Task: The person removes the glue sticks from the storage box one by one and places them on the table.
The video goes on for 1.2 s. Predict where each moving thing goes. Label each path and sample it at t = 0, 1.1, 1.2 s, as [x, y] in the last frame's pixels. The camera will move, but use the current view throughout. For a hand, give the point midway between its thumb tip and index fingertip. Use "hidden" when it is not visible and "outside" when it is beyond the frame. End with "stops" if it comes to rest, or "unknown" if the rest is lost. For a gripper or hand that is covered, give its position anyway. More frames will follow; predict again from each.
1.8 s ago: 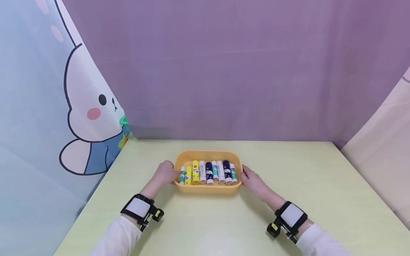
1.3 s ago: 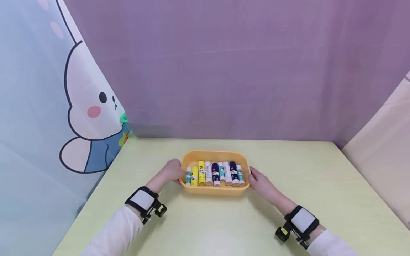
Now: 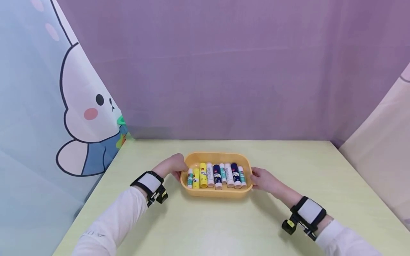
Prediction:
right hand: [248, 175] [231, 158] [230, 161]

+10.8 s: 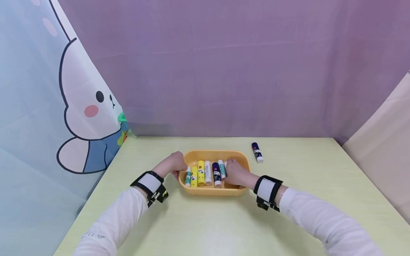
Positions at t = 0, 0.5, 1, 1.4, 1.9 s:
white glue stick: [226, 167] [226, 166] [226, 163] [227, 161] [233, 152]
right hand: [224, 170] [224, 169] [226, 166] [227, 167] [231, 156]

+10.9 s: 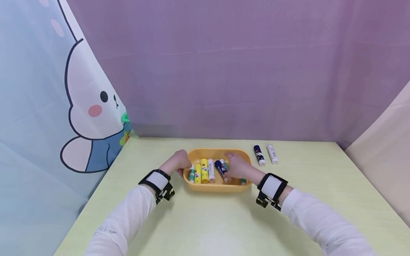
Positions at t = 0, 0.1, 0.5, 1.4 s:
right hand: [223, 164] [223, 166] [222, 170] [223, 175]

